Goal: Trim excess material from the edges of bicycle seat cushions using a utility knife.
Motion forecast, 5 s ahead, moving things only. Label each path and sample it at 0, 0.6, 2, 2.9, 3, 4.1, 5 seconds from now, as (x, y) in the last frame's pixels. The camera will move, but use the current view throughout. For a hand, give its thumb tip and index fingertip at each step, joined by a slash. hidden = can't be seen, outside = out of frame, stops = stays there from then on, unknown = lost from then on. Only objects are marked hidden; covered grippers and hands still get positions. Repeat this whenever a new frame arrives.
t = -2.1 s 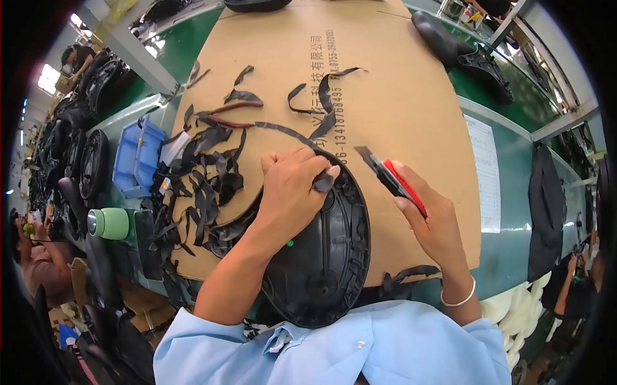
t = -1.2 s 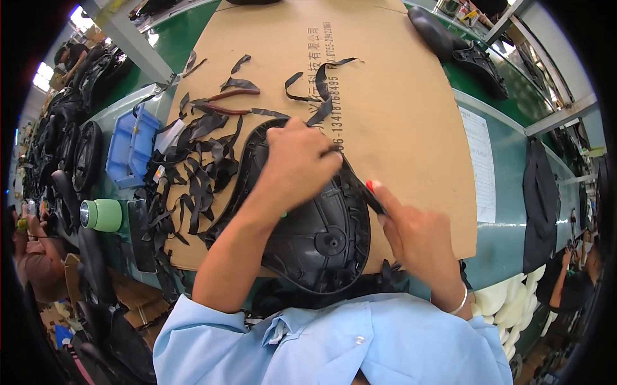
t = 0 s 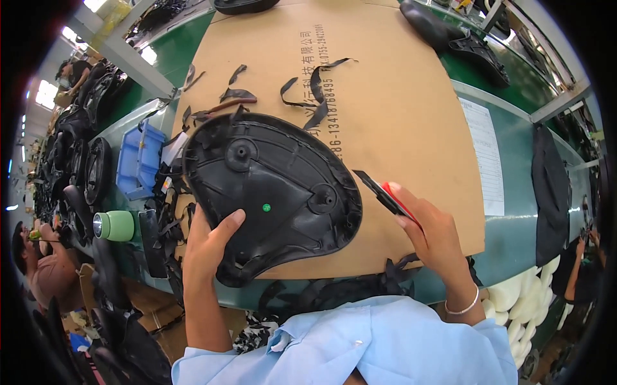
red utility knife: (388, 198) (378, 252) (391, 219) (434, 184) (430, 177) (414, 42) (434, 39)
black bicycle saddle: (270, 193) (271, 235) (320, 244) (187, 46) (194, 39) hidden hidden
left hand: (242, 213)/(235, 189) (280, 278)/(249, 261) (311, 144)/(309, 157) (175, 68)/(182, 70) (189, 64)/(195, 68) (370, 134)/(383, 144) (356, 130)/(369, 134)
right hand: (401, 221)/(396, 184) (383, 273)/(385, 239) (412, 257)/(401, 210) (433, 194)/(436, 187) (430, 187)/(435, 180) (410, 44)/(415, 45) (431, 33)/(437, 37)

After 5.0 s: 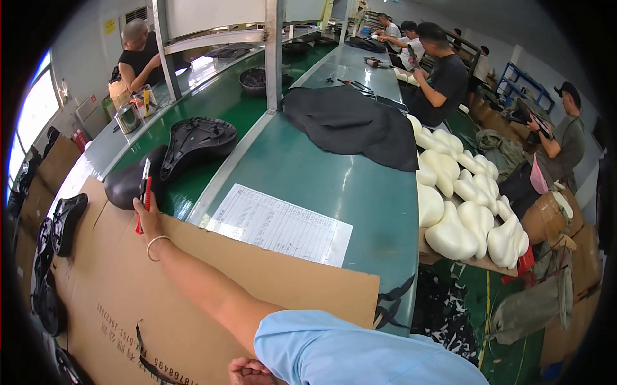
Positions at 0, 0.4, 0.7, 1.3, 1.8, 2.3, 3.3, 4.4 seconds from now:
red utility knife: (145, 194) (157, 195) (139, 253) outside (285, 379) outside outside outside
black bicycle saddle: (130, 183) (128, 197) (122, 240) outside outside outside outside outside
left hand: (211, 365)/(216, 352) (223, 363)/(232, 351) (198, 380)/(206, 368) outside outside outside outside outside
right hand: (137, 195)/(145, 187) (145, 199)/(152, 188) (134, 267)/(130, 247) outside outside/(287, 380) outside/(301, 383) (367, 380)/outside outside

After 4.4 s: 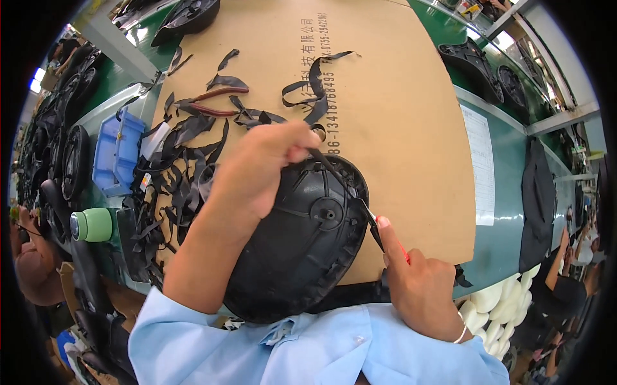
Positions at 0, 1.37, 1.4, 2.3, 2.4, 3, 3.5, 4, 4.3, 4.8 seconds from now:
red utility knife: (380, 231) (384, 245) (385, 248) (403, 197) (396, 184) (404, 207) (392, 195) (411, 230) (403, 223) (398, 254)
black bicycle saddle: (294, 239) (303, 224) (304, 226) (309, 226) (316, 241) (314, 255) (318, 262) (312, 259) (319, 259) (313, 258)
black cover trim strip: (324, 162) (249, 130) (247, 131) (238, 172) (244, 200) (222, 180) (320, 244) (203, 208) (301, 219) (166, 208)
left hand: (310, 132)/(304, 147) (287, 116)/(281, 134) (270, 105)/(265, 127) (201, 151)/(224, 194) (199, 178)/(228, 220) (129, 125)/(151, 147) (347, 252)/(329, 250) (160, 155)/(170, 192) (317, 219)/(292, 223) (116, 191)/(128, 211)
right hand: (399, 265)/(383, 223) (399, 258)/(389, 222) (400, 265)/(392, 230) (424, 210)/(407, 176) (418, 190)/(393, 165) (434, 219)/(407, 199) (422, 202)/(391, 184) (435, 255)/(422, 220) (428, 249)/(412, 214) (409, 285)/(411, 247)

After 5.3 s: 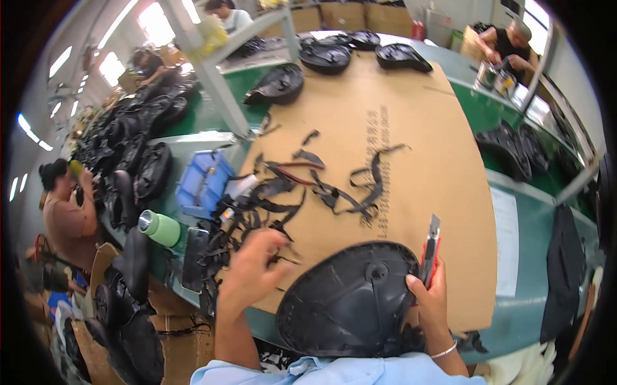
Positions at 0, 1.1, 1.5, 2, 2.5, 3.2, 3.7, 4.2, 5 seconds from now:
red utility knife: (430, 253) (476, 216) (503, 188) (504, 180) (505, 173) (486, 188) (482, 186) (432, 223) (431, 197)
black bicycle saddle: (349, 298) (282, 87) stops
black bicycle saddle: (505, 147) (505, 147) (505, 147) (505, 147) (488, 131) (447, 157) (442, 158) (357, 153) (351, 255)
left hand: (295, 266)/(286, 244) (452, 248)/(449, 243) (458, 264)/(455, 259) (458, 262)/(453, 260) (457, 265)/(454, 262) (445, 252)/(443, 260) (440, 243)/(438, 247) (343, 173)/(353, 170) (305, 240)/(318, 249)
right hand: (407, 278)/(424, 250) (469, 214)/(470, 216) (494, 196)/(496, 192) unknown

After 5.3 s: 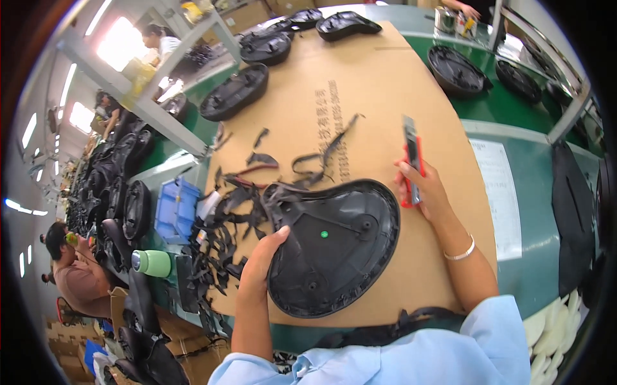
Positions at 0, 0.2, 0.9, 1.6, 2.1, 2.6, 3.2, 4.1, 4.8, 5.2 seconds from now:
red utility knife: (412, 164) (422, 158) (460, 115) (461, 124) (410, 269) (419, 273) (402, 287) (406, 275) (382, 234) (390, 279)
black bicycle saddle: (330, 243) (273, 137) (239, 84) stops
black bicycle saddle: (457, 71) (457, 71) (457, 71) (424, 83) (326, 270) (308, 284) (298, 285) (277, 292) (306, 279) (320, 272)
left hand: (273, 225)/(288, 228) (220, 140)/(244, 138) (378, 190)/(375, 188) (343, 163)/(337, 155) (269, 261)/(267, 250) (378, 269)/(365, 274) (368, 274)/(362, 284) (357, 255)/(356, 267) (348, 210)/(335, 208) (239, 176)/(251, 175)
right hand: (397, 165)/(392, 165) (411, 157)/(407, 160) (452, 105)/(451, 106) (454, 119)/(455, 119) (395, 280)/(397, 267) (419, 288)/(425, 261) (429, 307)/(403, 280) (432, 298)/(415, 268) (413, 261)/(386, 223) (405, 302)/(400, 268)

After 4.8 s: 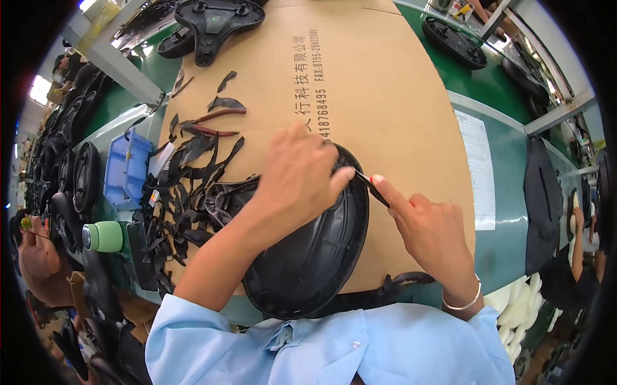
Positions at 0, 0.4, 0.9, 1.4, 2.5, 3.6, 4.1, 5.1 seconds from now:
red utility knife: (376, 191) (382, 240) (382, 254) (380, 241) (356, 234) (341, 138) (372, 198) (440, 204)
black bicycle saddle: (301, 241) (311, 231) (306, 234) (311, 232) (248, 219) (299, 263) (298, 248) (178, 28)
black cover trim strip: hidden (235, 129) (233, 157) (234, 131) (273, 95) stops
left hand: (345, 160)/(328, 157) (217, 111)/(232, 110) (203, 129)/(216, 133) (202, 135)/(209, 137) (228, 244)/(208, 220) (342, 183)/(329, 174) (328, 166)/(317, 185) (177, 62)/(191, 62)
right hand: (407, 222)/(383, 179) (397, 266)/(395, 229) (397, 276)/(394, 241) (395, 270)/(392, 233) (367, 260)/(353, 226) (346, 173)/(346, 145) (401, 222)/(378, 189) (436, 205)/(436, 192)

